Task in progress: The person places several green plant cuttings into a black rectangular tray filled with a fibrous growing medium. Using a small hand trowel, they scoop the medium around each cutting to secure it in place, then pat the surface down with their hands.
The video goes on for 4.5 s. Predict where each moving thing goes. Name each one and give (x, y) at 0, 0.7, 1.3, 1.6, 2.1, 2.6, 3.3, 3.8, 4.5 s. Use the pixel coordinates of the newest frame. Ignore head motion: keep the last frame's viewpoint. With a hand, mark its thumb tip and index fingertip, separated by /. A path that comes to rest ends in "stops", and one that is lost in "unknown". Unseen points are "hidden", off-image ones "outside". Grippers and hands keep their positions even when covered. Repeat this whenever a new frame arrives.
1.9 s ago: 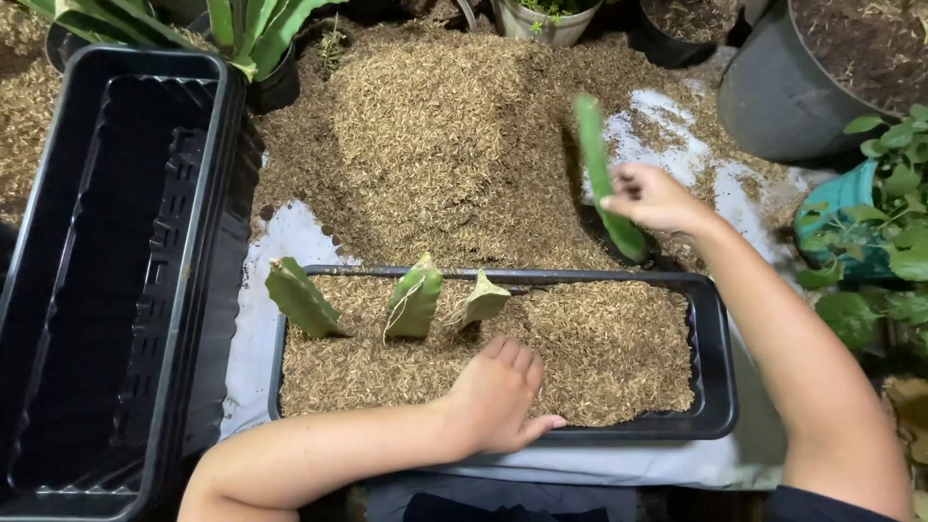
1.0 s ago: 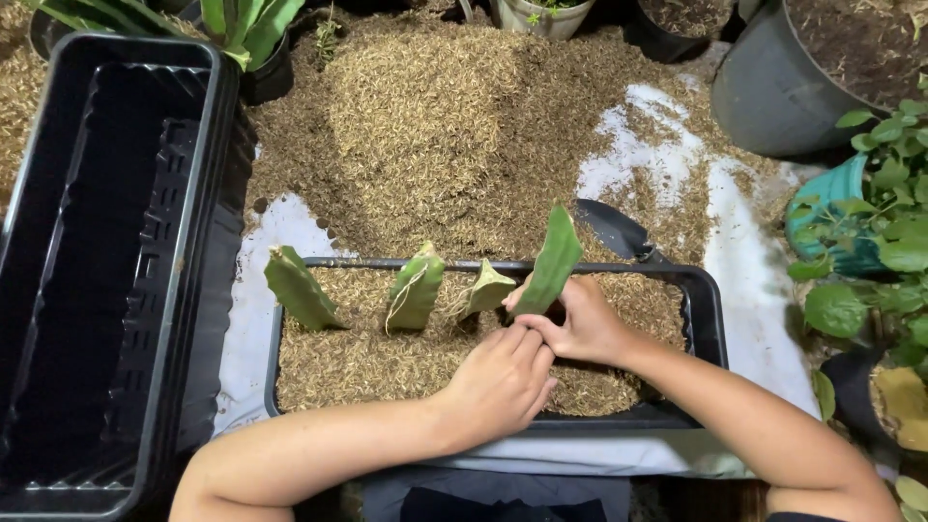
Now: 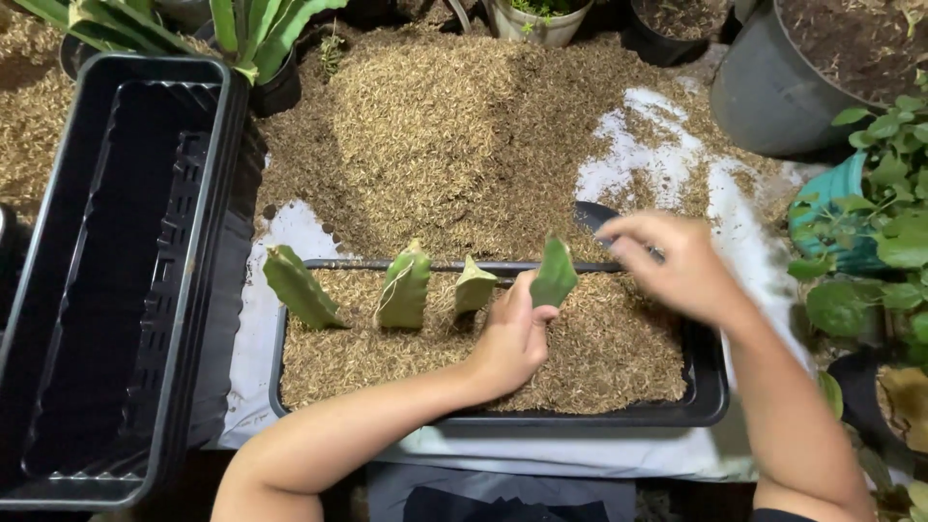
small black hand trowel: (603, 223) (637, 239) (663, 149) (602, 160) (598, 221) (583, 266) (573, 291) (654, 212) (576, 211)
left hand: (553, 317)/(552, 286) (548, 314)/(545, 290) (547, 320)/(545, 291) (547, 318)/(543, 285) (548, 321)/(537, 282) (527, 334)/(535, 271) (558, 321)/(548, 286) (551, 320)/(545, 284) (551, 320)/(544, 283)
right hand: (616, 245)/(600, 233) (669, 276)/(675, 269) (670, 181)/(687, 177) (617, 185)/(631, 187) (626, 213)/(631, 238) (630, 269)/(625, 283) (575, 302)/(574, 273) (689, 221)/(698, 224) (605, 215)/(604, 233)

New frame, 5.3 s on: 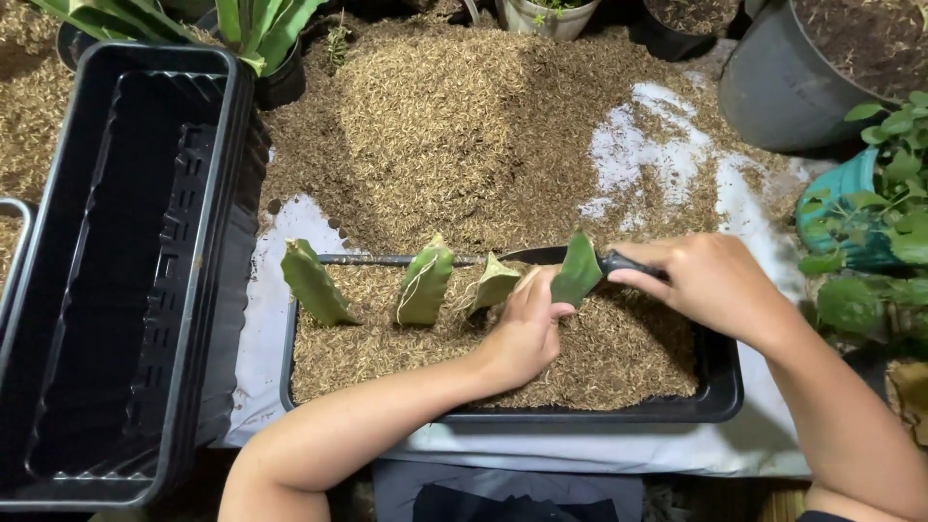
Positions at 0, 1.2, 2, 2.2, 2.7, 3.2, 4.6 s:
small black hand trowel: (597, 261) (542, 260) (619, 302) (677, 229) (613, 188) (624, 208) (615, 287)
left hand: (550, 325)/(574, 275) (580, 317)/(575, 279) (552, 323)/(567, 268) (551, 323)/(567, 267) (573, 312)/(569, 276) (550, 326)/(566, 267) (550, 322)/(564, 269)
right hand: (616, 285)/(610, 253) (590, 279)/(574, 262) (653, 332)/(652, 294) (718, 268)/(725, 238) (633, 217)/(638, 205) (679, 223)/(668, 236) (657, 317)/(658, 286)

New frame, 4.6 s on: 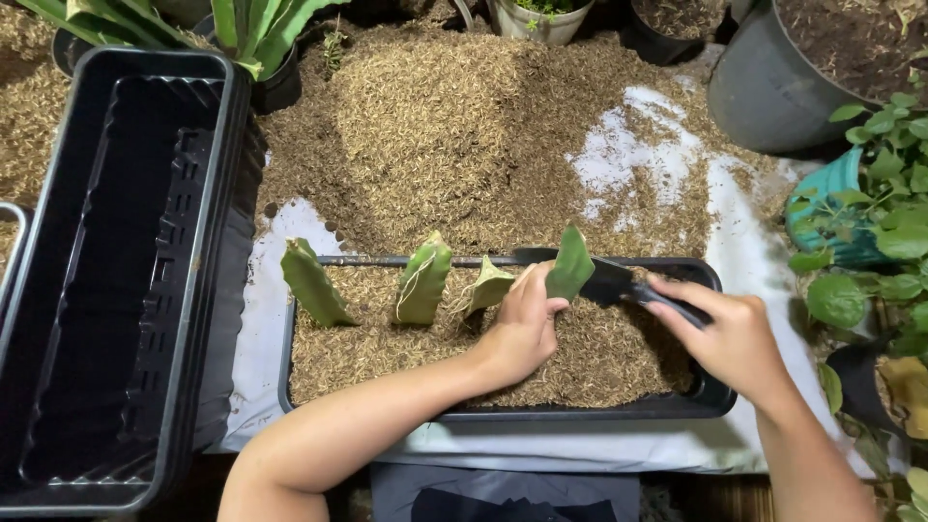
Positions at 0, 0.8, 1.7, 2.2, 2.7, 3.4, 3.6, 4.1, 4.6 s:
small black hand trowel: (612, 284) (644, 358) (673, 199) (584, 211) (643, 219) (605, 366) (669, 346) (603, 378) (609, 384)
left hand: (548, 319)/(562, 267) (554, 301)/(574, 258) (547, 306)/(572, 259) (575, 294)/(578, 267) (550, 312)/(571, 261) (553, 301)/(572, 257) (552, 305)/(574, 258) (569, 282)/(577, 262) (568, 287)/(577, 263)
right hand: (653, 313)/(654, 283) (688, 395)/(695, 373) (705, 226)/(710, 210) (611, 225)/(608, 218) (691, 231)/(684, 234) (660, 380)/(651, 357) (733, 379)/(729, 350) (660, 391)/(652, 384) (680, 384)/(654, 386)

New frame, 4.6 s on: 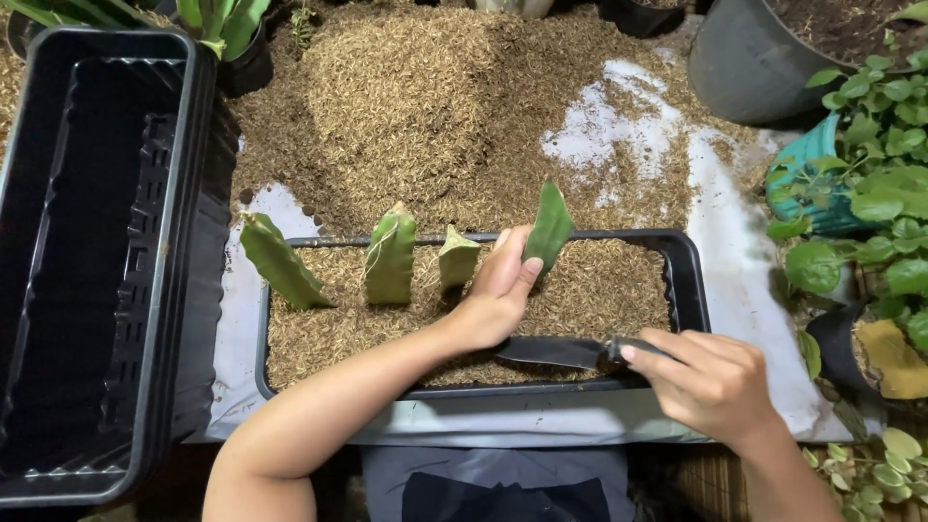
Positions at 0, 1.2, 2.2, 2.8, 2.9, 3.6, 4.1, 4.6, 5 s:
dark green cactus cutting: (547, 232) (542, 234) (546, 231) (545, 231) (546, 232) (548, 233) (548, 235) (548, 254) (548, 254)
small black hand trowel: (584, 354) (645, 236) (642, 325) (617, 341) (602, 352) (660, 357) (654, 306) (664, 147) (535, 149)
left hand: (537, 257)/(550, 234) (543, 268)/(550, 240) (547, 264)/(553, 239) (539, 258)/(547, 244) (538, 258)/(547, 243) (539, 260)/(549, 239) (536, 267)/(549, 240) (518, 371)/(513, 315) (524, 397)/(508, 334)
right hand: (654, 351)/(628, 353) (600, 240)/(602, 231) (570, 336)/(548, 306) (544, 362)/(515, 332) (538, 359)/(509, 336) (592, 360)/(558, 342) (579, 318)/(563, 307) (569, 199)/(562, 199) (499, 237)/(483, 224)

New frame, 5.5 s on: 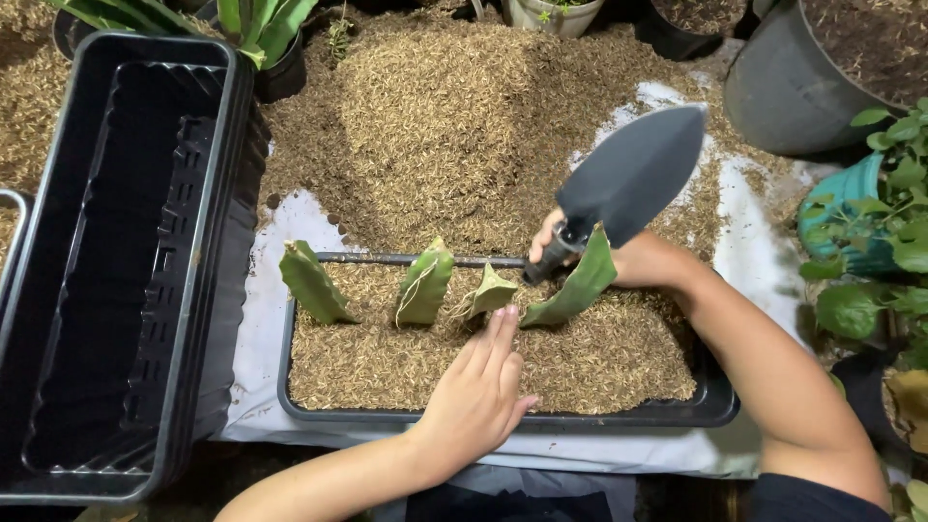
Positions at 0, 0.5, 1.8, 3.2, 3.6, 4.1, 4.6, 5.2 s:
small black hand trowel: (615, 193) (685, 251) (703, 254) (816, 287) (702, 197) (635, 239) stops
left hand: (542, 397)/(511, 359) (546, 390)/(521, 345) (498, 379)/(473, 353) (575, 457)/(583, 366) (617, 453)/(617, 358) (619, 439)/(627, 365) (621, 419)/(619, 342) (631, 419)/(645, 371)
right hand: (554, 270)/(537, 251) (619, 289)/(614, 293) (642, 292)/(618, 282) (691, 287)/(686, 276) (698, 252)/(691, 235) (735, 248)/(709, 230) (657, 352)/(639, 316) (670, 350)/(635, 314)

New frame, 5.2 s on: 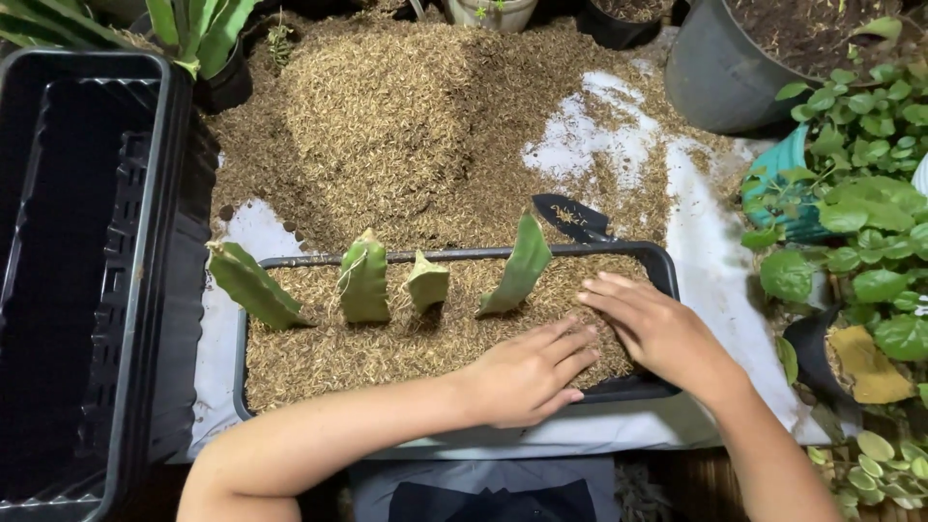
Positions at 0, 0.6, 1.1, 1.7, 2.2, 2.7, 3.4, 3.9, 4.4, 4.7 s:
left hand: (583, 396)/(595, 348) (570, 367)/(561, 338) (575, 373)/(556, 325) (570, 384)/(558, 327) (571, 389)/(557, 328) (571, 392)/(557, 328) (571, 388)/(556, 329) (494, 435)/(510, 359) (107, 186)/(137, 194) (238, 64)/(204, 16)
right hand: (621, 327)/(584, 295) (567, 327)/(550, 305) (583, 330)/(543, 305) (575, 325)/(549, 309) (586, 322)/(559, 308) (568, 325)/(548, 303) (578, 334)/(570, 324) (572, 336)/(583, 330) (570, 332)/(577, 329) (569, 331)/(576, 326)

